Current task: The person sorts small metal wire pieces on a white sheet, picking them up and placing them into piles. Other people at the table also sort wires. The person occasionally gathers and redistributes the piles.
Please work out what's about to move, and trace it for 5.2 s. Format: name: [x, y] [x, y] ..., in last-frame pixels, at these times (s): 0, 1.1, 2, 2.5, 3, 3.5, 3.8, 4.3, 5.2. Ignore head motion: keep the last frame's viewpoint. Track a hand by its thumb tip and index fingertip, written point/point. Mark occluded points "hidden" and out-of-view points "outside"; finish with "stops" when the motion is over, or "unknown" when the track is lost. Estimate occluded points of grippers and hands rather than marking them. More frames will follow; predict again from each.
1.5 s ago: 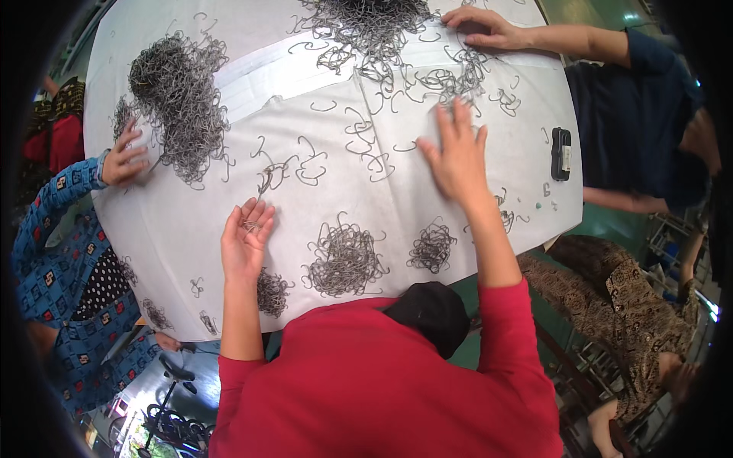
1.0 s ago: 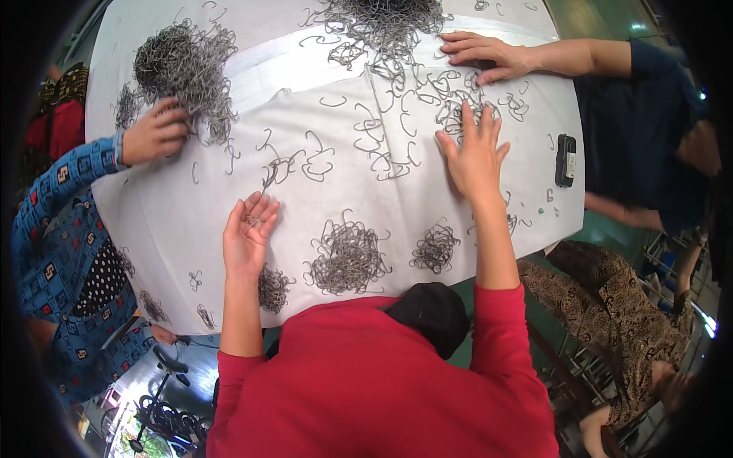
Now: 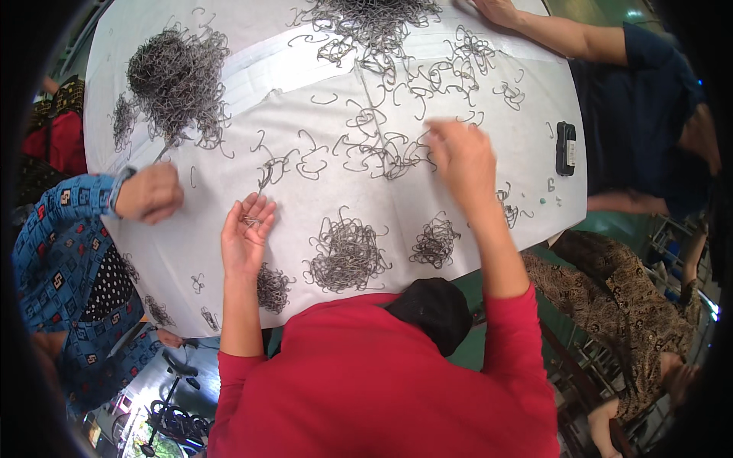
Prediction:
small bunch of metal wire hooks: [250, 221] [323, 182] [290, 197] [328, 203] [320, 199] [323, 208] [341, 202] [296, 212] [304, 237]
left hand: [236, 204]/[254, 196] [314, 159]/[333, 158] [275, 177]/[295, 173] [316, 177]/[344, 180] [310, 175]/[332, 175] [311, 184]/[335, 184] [329, 174]/[358, 175] [283, 189]/[303, 188] [290, 214]/[313, 216]
right hand: [429, 141]/[432, 126] [430, 102]/[445, 74] [527, 97]/[519, 89] [458, 142]/[460, 140] [491, 126]/[493, 125] [487, 125]/[491, 122] [400, 168]/[402, 157] [439, 134]/[443, 128] [422, 163]/[408, 159]

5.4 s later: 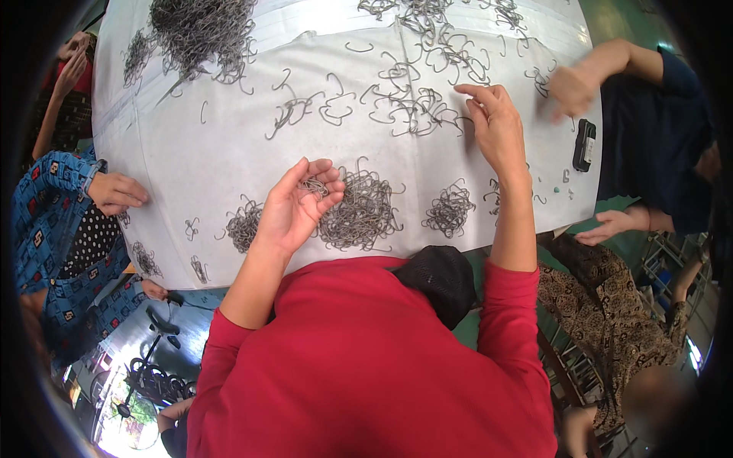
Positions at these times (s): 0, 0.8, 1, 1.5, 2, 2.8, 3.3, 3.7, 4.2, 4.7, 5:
small bunch of metal wire hooks: [315, 187] [316, 179] [332, 179] [320, 162] [294, 162] [295, 164] [296, 163] [296, 163] [296, 163] [321, 143] [320, 146]
left hand: [301, 160]/[325, 165] [302, 153]/[330, 157] [320, 153]/[347, 157] [311, 139]/[334, 139] [283, 142]/[305, 139] [284, 143]/[307, 141] [286, 142]/[310, 142] [294, 144]/[319, 143] [285, 143]/[306, 140] [312, 119]/[338, 120] [309, 123]/[335, 122]
right hand: [470, 105]/[457, 93] [436, 131]/[442, 130] [456, 134]/[458, 136] [392, 154]/[396, 119] [390, 106]/[418, 72] [380, 73]/[396, 40] [454, 63]/[451, 45] [483, 78]/[482, 65] [386, 24]/[386, 21] [388, 35]/[389, 35] [392, 34]/[395, 34]

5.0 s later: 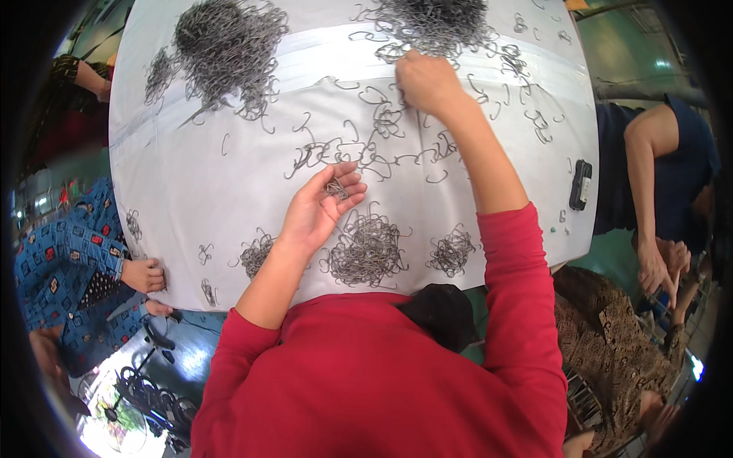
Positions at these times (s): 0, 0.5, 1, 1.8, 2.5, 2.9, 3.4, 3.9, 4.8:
small bunch of metal wire hooks: [336, 189] [333, 189] [304, 207] [306, 204] [306, 206] [308, 205] [279, 217] [284, 210] [266, 208]
left hand: [326, 167]/[350, 166] [321, 166]/[343, 167] [291, 186]/[310, 184] [293, 184]/[313, 183] [292, 184]/[313, 184] [298, 185]/[319, 184] [264, 200]/[285, 196] [270, 191]/[291, 188] [248, 192]/[270, 186]
right hand: [403, 81]/[406, 81] [480, 126]/[463, 109] [482, 142]/[466, 129] [493, 133]/[485, 117] [493, 114]/[474, 92] [413, 140]/[435, 108] [374, 150]/[378, 117] [421, 100]/[427, 102] [318, 152]/[337, 94]

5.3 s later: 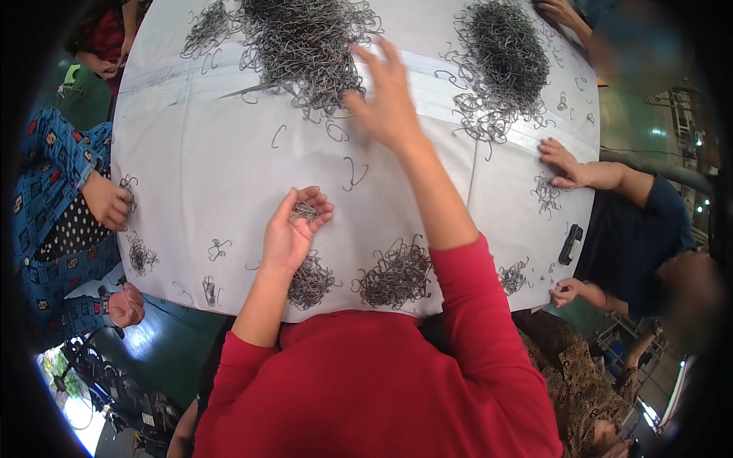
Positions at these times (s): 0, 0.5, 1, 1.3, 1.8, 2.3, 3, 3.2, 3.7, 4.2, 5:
small bunch of metal wire hooks: [305, 211] [302, 210] [302, 210] [302, 211] [301, 209] [303, 211] [305, 209] [331, 211] [326, 226] [309, 223] hidden
left hand: [291, 190]/[315, 191] [287, 189]/[311, 188] [288, 188]/[311, 187] [287, 190]/[312, 189] [287, 189]/[312, 188] [289, 190]/[314, 189] [291, 188]/[317, 187] [319, 188]/[347, 190] [314, 203]/[337, 203] [298, 203]/[320, 201] [330, 186]/[343, 193]
right hand: [347, 92]/[360, 49] [462, 120]/[479, 101] [446, 109]/[454, 91] [448, 151]/[457, 131] [390, 150]/[395, 130] [446, 64]/[440, 61] [421, 89]/[428, 87] [413, 135]/[417, 136] [383, 206]/[381, 184] [382, 168]/[383, 166] [347, 228]/[348, 219]

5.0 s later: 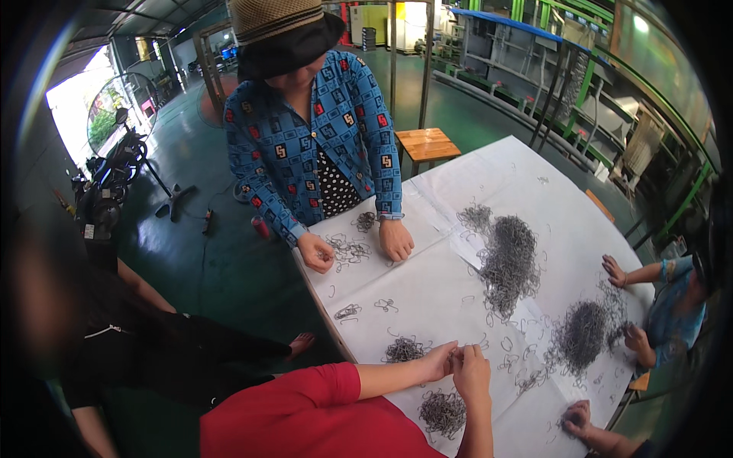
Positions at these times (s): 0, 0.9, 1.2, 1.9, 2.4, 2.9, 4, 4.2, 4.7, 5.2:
small bunch of metal wire hooks: hidden [441, 357] [436, 346] [424, 319] hidden hidden [440, 325] stops
left hand: [457, 343]/[462, 350] [454, 341]/[446, 352] [446, 324]/[437, 335] [433, 301]/[427, 314] [443, 308]/[434, 321] [434, 305]/[431, 316] [446, 310]/[450, 318] [440, 309]/[445, 316] stops
right hand: [460, 360]/[464, 356] [518, 407]/[525, 399] [514, 385]/[513, 369] [524, 371]/[525, 352] [507, 376]/[506, 365] [489, 377]/[492, 377] [491, 351]/[506, 341] [500, 353]/[520, 348] [508, 357]/[526, 353] [535, 380]/[543, 376]

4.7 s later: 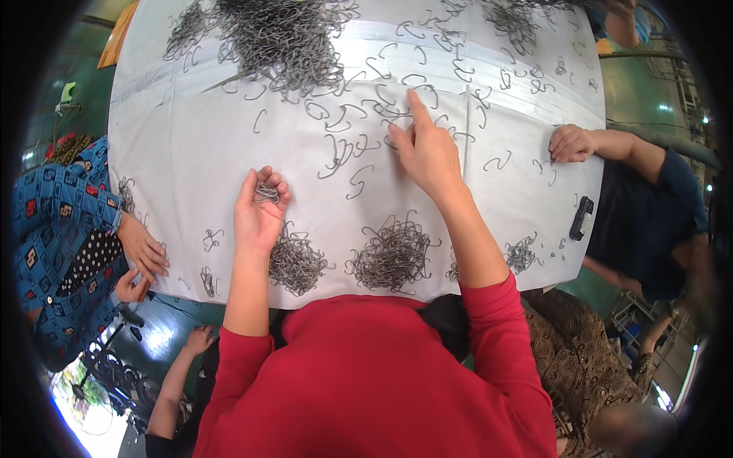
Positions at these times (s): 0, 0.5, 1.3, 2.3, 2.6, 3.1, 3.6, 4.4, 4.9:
small bunch of metal wire hooks: [267, 192] [265, 193] [361, 180] [381, 202] [362, 200] [344, 187] [277, 174] [264, 175] [265, 171]
left hand: [253, 171]/[267, 172] [252, 173]/[266, 173] [353, 150]/[370, 161] [374, 171]/[396, 181] [354, 168]/[375, 181] [334, 158]/[354, 169] [260, 152]/[278, 154] [248, 157]/[268, 156] [249, 152]/[269, 150]
right hand: [399, 128]/[422, 97] [467, 123]/[475, 107] [495, 124]/[497, 123] [466, 96]/[470, 89] [513, 73]/[516, 66] [460, 60]/[454, 46] [431, 68]/[420, 49] outside/[432, 1] [516, 245]/[524, 244]

